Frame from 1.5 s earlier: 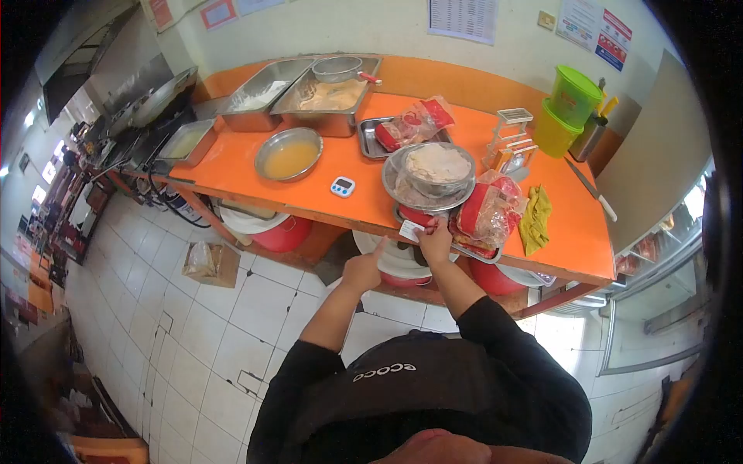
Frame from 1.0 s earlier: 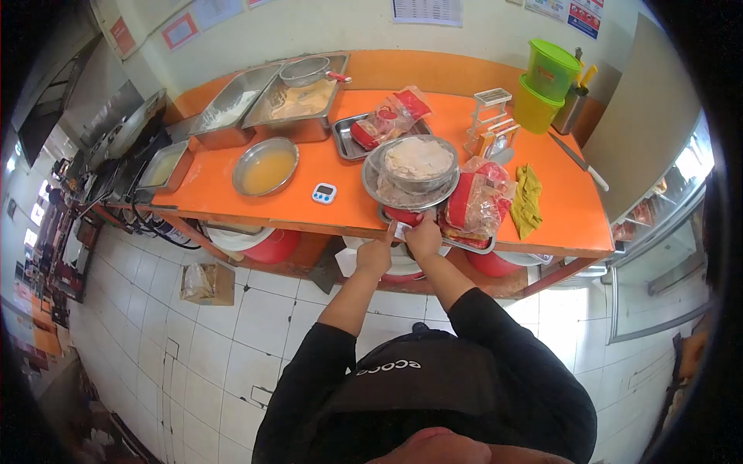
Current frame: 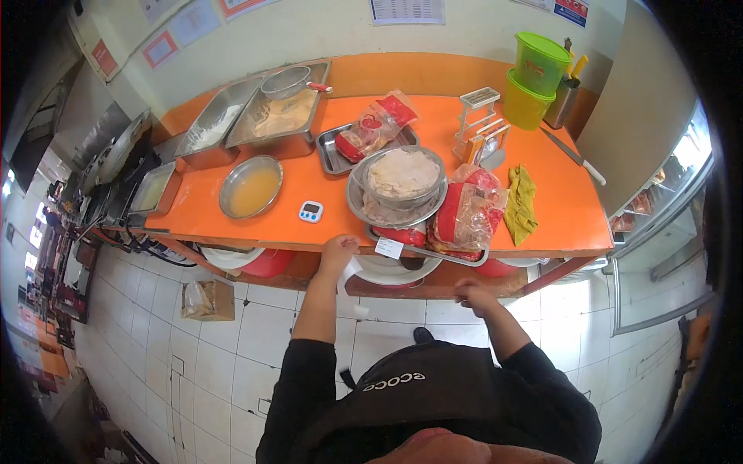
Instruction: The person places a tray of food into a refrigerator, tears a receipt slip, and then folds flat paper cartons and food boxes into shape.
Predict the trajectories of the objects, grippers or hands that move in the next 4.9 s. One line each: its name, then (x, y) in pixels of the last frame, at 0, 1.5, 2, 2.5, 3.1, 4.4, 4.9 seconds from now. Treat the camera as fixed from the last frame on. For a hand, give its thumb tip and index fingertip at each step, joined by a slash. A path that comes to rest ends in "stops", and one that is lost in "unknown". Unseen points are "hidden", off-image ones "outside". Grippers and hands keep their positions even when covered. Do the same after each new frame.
metal tray loaded with bowls and bagged chicken: (426, 211) (483, 281) (646, 278) (705, 235) hidden hidden hidden
white receipt paper strip: (348, 275) hidden (619, 298) (682, 219) (699, 165) (677, 210) (662, 213)
right hand: (454, 289)/(455, 287) (538, 315)/(527, 305) (655, 337)/(649, 317) unknown

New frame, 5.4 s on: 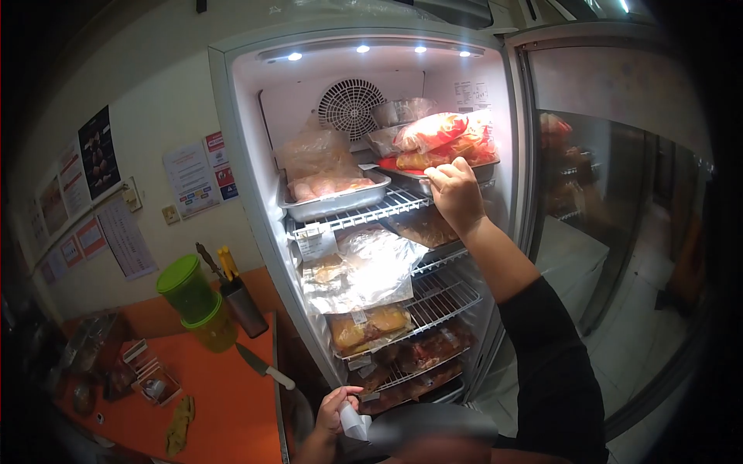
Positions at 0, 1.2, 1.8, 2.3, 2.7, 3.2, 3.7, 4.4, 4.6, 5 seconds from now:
metal tray loaded with bowls and bagged chicken: (433, 146) (434, 151) (430, 174) stops
white receipt paper strip: (354, 422) (367, 423) (359, 419) (409, 381) (419, 381) (414, 385) (407, 387) (394, 414) (396, 412) (378, 413)
left hand: (341, 388)/(360, 389) (362, 392)/(373, 389) (354, 403)/(355, 386) (403, 391)/(397, 369) (406, 400)/(409, 385) (407, 400)/(409, 386) (407, 403)/(405, 398) (399, 404)/(404, 399) (390, 407)/(393, 393) (375, 393)/(381, 395)
right hand: (430, 182)/(430, 174) (442, 191)/(441, 177) (434, 295)/(442, 285) (414, 389)/(413, 372) (432, 371)/(437, 347) (429, 370)/(439, 346) (406, 398)/(405, 392) (407, 399)/(408, 396) (412, 392)/(412, 390) (385, 402)/(385, 395)

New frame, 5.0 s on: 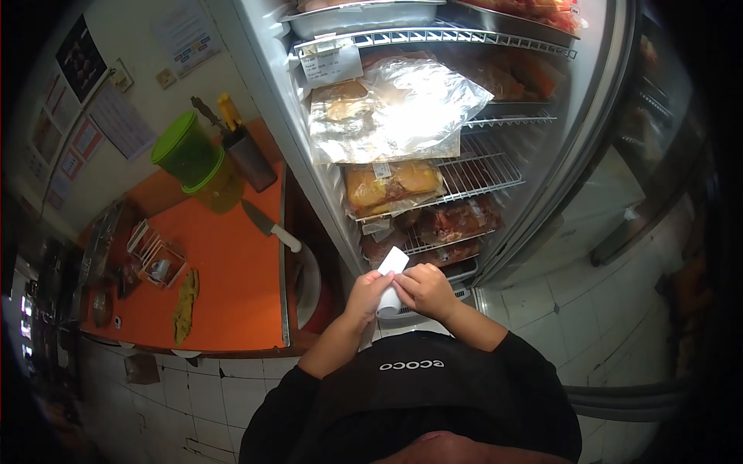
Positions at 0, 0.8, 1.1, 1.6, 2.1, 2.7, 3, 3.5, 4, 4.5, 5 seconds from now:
white receipt paper strip: (390, 299) (377, 274) (382, 272) (383, 263) (382, 269) (427, 263) (447, 266) (458, 262) (418, 327) (392, 351) (373, 388)
small torn receipt slip: (394, 261) (380, 233) (377, 230) stops
glass refrigerator door: (633, 220) (633, 220) (633, 220) (633, 220) (633, 220) (633, 220) (633, 220) (633, 220) (633, 220) (633, 220) (627, 348)
left hand: (390, 272)/(396, 275) (371, 245)/(359, 234) (369, 238)/(367, 229) (366, 235)/(368, 234) (364, 238)/(368, 239) (418, 303)/(426, 285) (422, 317)/(436, 303) (417, 314)/(429, 302) (421, 325)/(432, 304) (389, 347)/(399, 335) (365, 381)/(372, 364)
right hand: (401, 288)/(402, 279) (386, 239)/(386, 234) (382, 237)/(382, 233) (380, 233)/(384, 231) (403, 222)/(408, 231) (440, 238)/(435, 231) (466, 226)/(464, 218) (495, 219)/(491, 203) (432, 317)/(443, 302) (545, 417)/(561, 427) (615, 419)/(607, 392)

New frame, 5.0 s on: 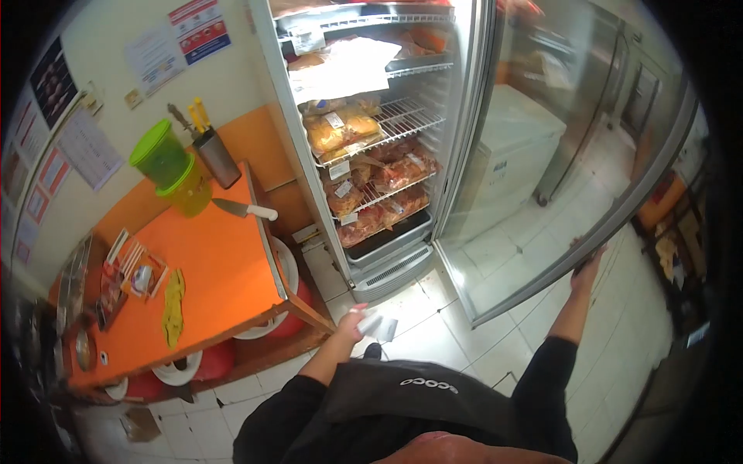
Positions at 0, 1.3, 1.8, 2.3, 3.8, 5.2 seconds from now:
white receipt paper strip: (376, 326) outside outside outside (100, 444) (103, 425)
glass refrigerator door: (557, 157) (382, 213) (382, 213) (382, 213) hidden hidden
left hand: (367, 319)/(367, 304) outside outside outside/(240, 462) unknown
right hand: (605, 247)/(583, 236) outside outside outside (99, 445)/(102, 442) (103, 427)/(100, 419)

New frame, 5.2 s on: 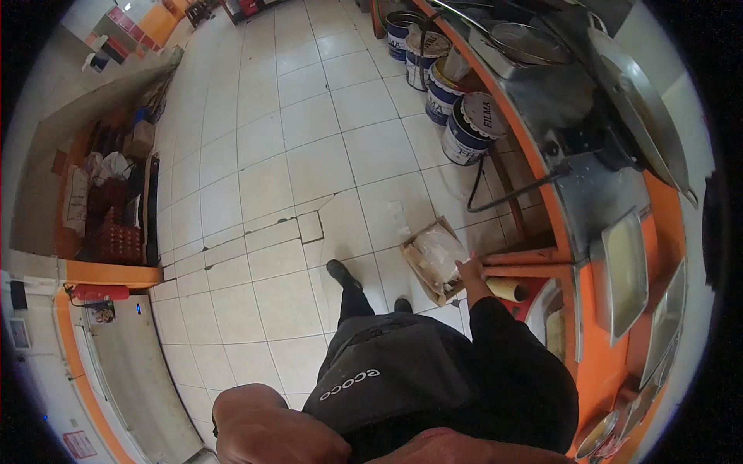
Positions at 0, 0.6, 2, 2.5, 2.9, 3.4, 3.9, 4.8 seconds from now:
white receipt paper strip: (460, 258) (418, 219) hidden hidden hidden hidden hidden hidden
clear plastic scrap: (397, 217) (397, 217) (387, 226) (386, 233) hidden hidden hidden hidden
left hand: outside (152, 138)/(157, 153) (342, 216)/(340, 220) (376, 232)/(378, 239) (345, 232)/(342, 236) (294, 276)/(288, 276) (304, 163)/(299, 168) (244, 51)/(244, 57)
right hand: (456, 262)/(472, 252) (412, 224)/(421, 216) (386, 236)/(384, 236) (390, 239)/(391, 238) (421, 238)/(417, 240) (429, 245)/(428, 248) (427, 228)/(430, 231) (345, 53)/(349, 55)

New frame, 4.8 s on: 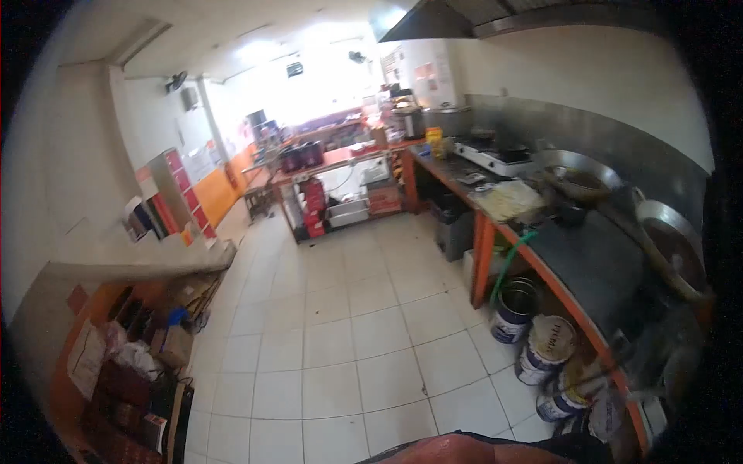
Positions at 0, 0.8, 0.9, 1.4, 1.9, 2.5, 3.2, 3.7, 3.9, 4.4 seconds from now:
left hand: (359, 434)/(357, 437) (259, 338)/(261, 344) (254, 331)/(256, 336) (220, 305)/(221, 311) (201, 295)/(202, 300) (205, 275)/(205, 277) (194, 258)/(195, 261) (192, 258)/(193, 261) (200, 268)/(199, 271) (177, 229)/(171, 230)
right hand: (497, 423)/(501, 424) (360, 343)/(364, 344) (359, 336)/(364, 337) (276, 271)/(278, 272) (253, 277)/(255, 277) (257, 247)/(259, 247) (173, 182)/(170, 185) (181, 205)/(179, 201) (197, 215)/(197, 213) (210, 239)/(212, 239)

